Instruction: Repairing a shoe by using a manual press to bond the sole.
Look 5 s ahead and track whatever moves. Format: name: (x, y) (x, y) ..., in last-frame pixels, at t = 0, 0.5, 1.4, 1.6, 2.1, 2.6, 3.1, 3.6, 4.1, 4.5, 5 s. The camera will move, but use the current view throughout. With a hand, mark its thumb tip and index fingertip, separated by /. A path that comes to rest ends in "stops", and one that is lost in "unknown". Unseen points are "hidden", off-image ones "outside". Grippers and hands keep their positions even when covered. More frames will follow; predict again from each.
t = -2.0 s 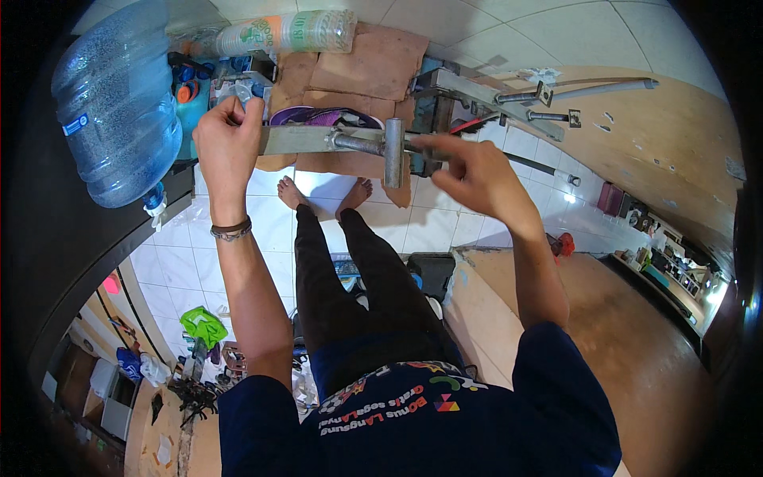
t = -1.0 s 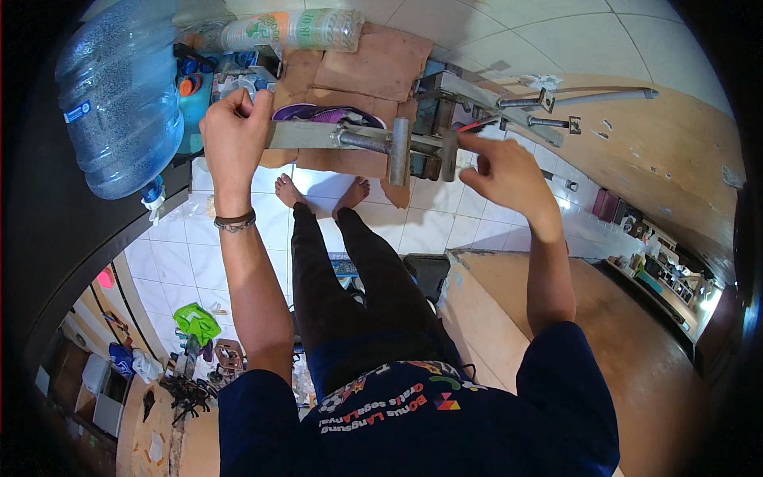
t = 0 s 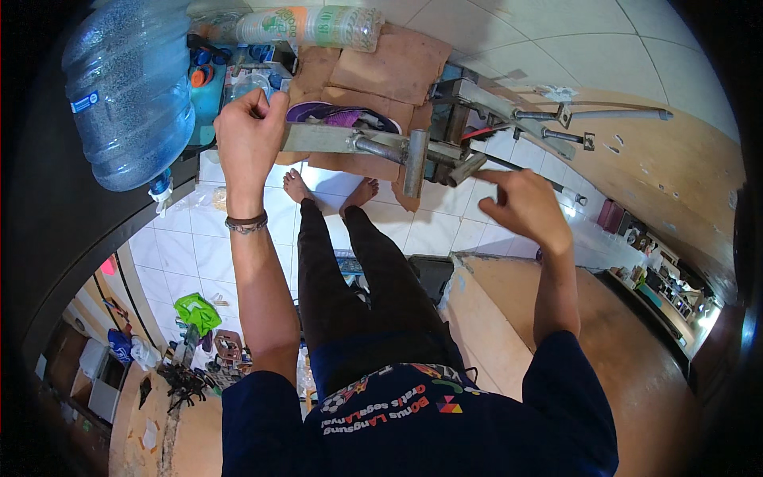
grey metal press arm: (340, 140) (329, 130) (350, 138) (348, 133) (340, 131) (339, 129) (324, 131) (316, 135) (319, 136) (316, 138) (312, 127)
small T-handle press screw: (466, 169) (409, 151) stops
metal locking pin with loop handle: hidden hidden hidden hidden hidden hidden (249, 176) (276, 158) (276, 153) (287, 150) (260, 153)
left hand: (277, 95)/(259, 121) (279, 90)/(270, 107) (256, 91)/(259, 100) (246, 105)/(254, 103) (259, 144)/(251, 145) (249, 151)/(253, 152) (253, 185)/(256, 177) (267, 163)/(267, 166) (261, 161)/(261, 167) (258, 144)/(264, 152) (255, 154)/(269, 164)
right hand: (490, 201)/(471, 172) (515, 202)/(506, 187) (267, 90)/(277, 90) (265, 90)/(277, 99) (275, 92)/(294, 107) (272, 94)/(291, 103) (258, 99)/(284, 102) (257, 96)/(275, 98) (259, 92)/(273, 96) (253, 89)/(271, 100) (256, 97)/(260, 95)

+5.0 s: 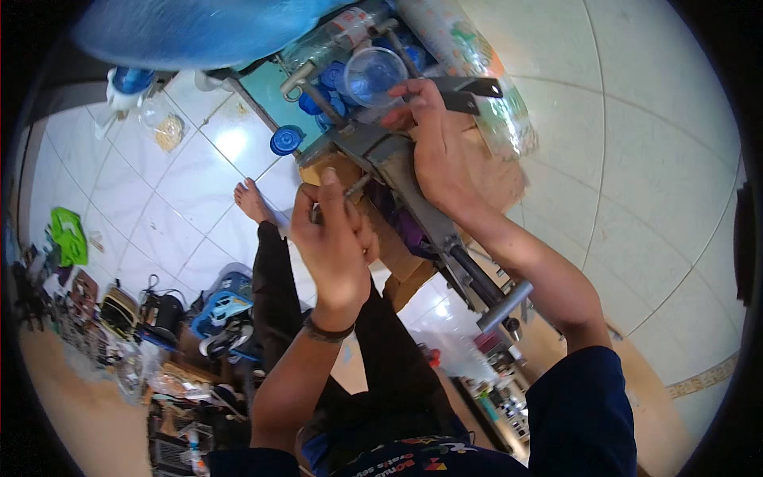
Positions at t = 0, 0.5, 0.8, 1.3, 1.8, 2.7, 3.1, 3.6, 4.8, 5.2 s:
grey metal press arm: (432, 221) (379, 194) (367, 192) (365, 202) (367, 205) (364, 208) (362, 200) (382, 190) (395, 213) (385, 198)
large T-handle press screw: (504, 306) (504, 306) (504, 306) (504, 306) (504, 306) (504, 306) (504, 306) (504, 306) (498, 302) (506, 268)
metal locking pin with loop handle: (346, 194) (337, 194) (335, 193) (345, 193) (329, 218) hidden hidden (344, 197) hidden hidden
left hand: (322, 177)/(327, 206) (295, 189)/(296, 214) (285, 190)/(289, 217) (296, 188)/(288, 214) (283, 191)/(302, 197) (279, 162)/(272, 162) (269, 149)/(278, 144) (327, 116)/(349, 125) (412, 97)/(369, 109) (412, 99)/(369, 111)
right hand: (401, 107)/(389, 99) (366, 200)/(375, 193) (358, 203)/(368, 192) (358, 203)/(366, 187) (362, 209)/(371, 208) (361, 211)/(371, 211) (359, 208)/(369, 212) (380, 188)/(380, 189) (472, 301)/(485, 293) (450, 282)/(466, 258)

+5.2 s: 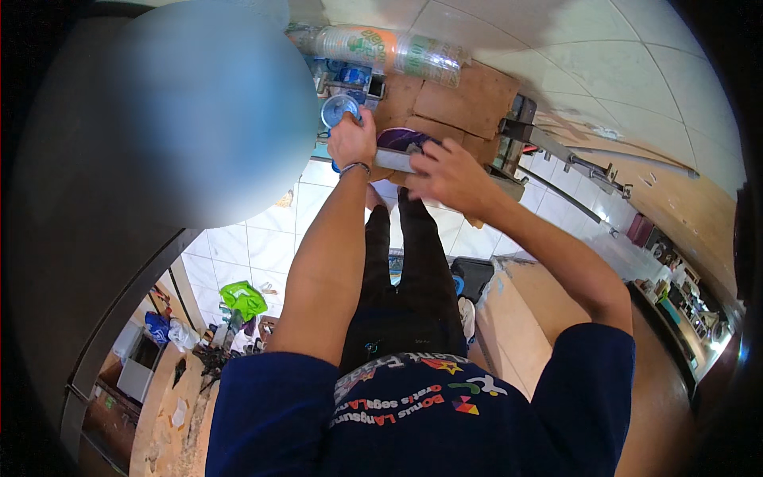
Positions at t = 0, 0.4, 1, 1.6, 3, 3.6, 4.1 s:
grey metal press arm: (396, 161) (411, 162) (379, 160) (405, 163) (407, 161) (401, 164) (394, 162)
large T-handle press screw: (420, 171) (440, 186) (438, 180) (440, 192) (441, 182) (441, 185) (431, 189)
right hand: (417, 190)/(420, 174) (447, 188)/(464, 182) (416, 189)/(413, 175) (439, 208)/(438, 195) (448, 195)/(457, 186) (429, 179)/(440, 171) (426, 197)/(428, 190)

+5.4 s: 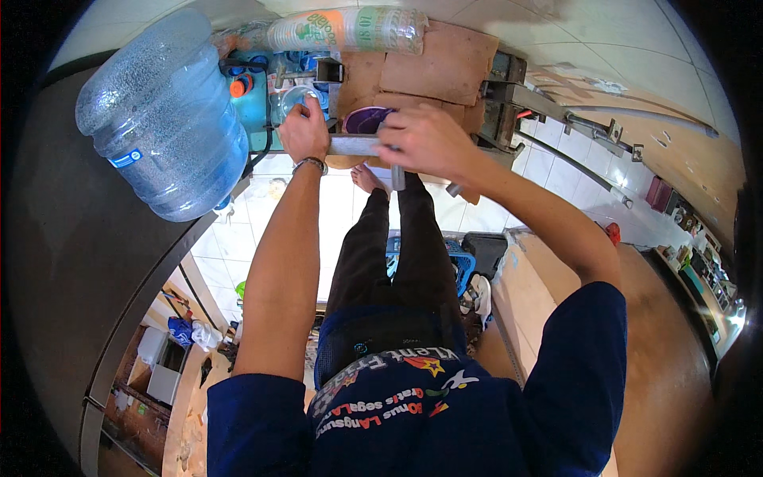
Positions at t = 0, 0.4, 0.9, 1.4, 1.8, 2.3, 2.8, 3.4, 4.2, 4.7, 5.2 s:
grey metal press arm: (364, 147) (376, 144) (369, 145) (377, 149) (379, 150) (363, 144) (369, 145) (371, 141) (379, 141) (376, 141) (356, 145)
large T-handle press screw: (397, 167) (401, 165) (392, 161) (405, 172) (398, 169) (396, 165) (393, 165) (396, 161) (401, 162) (396, 157) (384, 156)
right hand: (380, 159)/(390, 149) (428, 181)/(428, 161) (421, 179)/(403, 169) (388, 150)/(394, 145) (415, 165)/(406, 160) (393, 181)/(387, 157) (394, 179)/(389, 155) (396, 166)/(410, 146) (396, 185)/(409, 179) (406, 180)/(386, 171) (380, 165)/(368, 161)

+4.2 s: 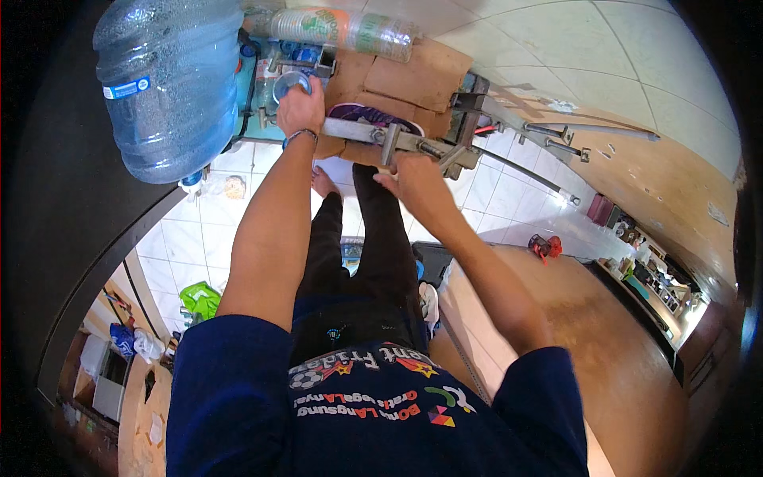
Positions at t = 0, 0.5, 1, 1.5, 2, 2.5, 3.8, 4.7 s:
grey metal press arm: (360, 132) (359, 131) (338, 133) (322, 130) (344, 135) (346, 133) (359, 128) (362, 129)
large T-handle press screw: (390, 145) (382, 140) (378, 135) (382, 139) (384, 134) (385, 140) (382, 140) (394, 144)
right hand: (383, 166)/(394, 162) (392, 163)/(376, 152) (371, 146)/(360, 141) (396, 161)/(374, 155) (363, 150)/(377, 135) (369, 139)/(385, 131) (369, 153)/(388, 133) (434, 155)/(440, 137)

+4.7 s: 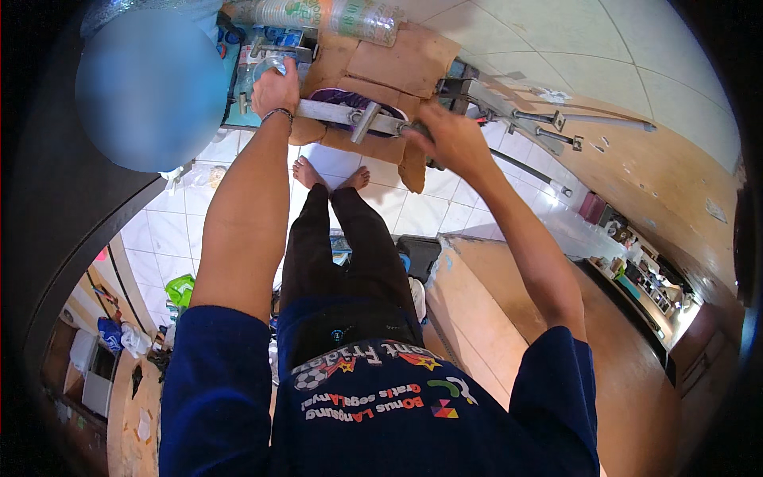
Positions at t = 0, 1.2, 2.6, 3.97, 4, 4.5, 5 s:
left hand: (287, 58)/(278, 76) (275, 60)/(264, 76) (273, 60)/(261, 73) (277, 60)/(265, 76) (276, 60)/(264, 77) (276, 58)/(263, 72) (276, 57)/(263, 70)
right hand: (411, 137)/(417, 118) (423, 154)/(416, 142) (441, 147)/(419, 136) (409, 142)/(407, 126) (409, 142)/(407, 125) (427, 161)/(429, 152) (435, 159)/(423, 147)

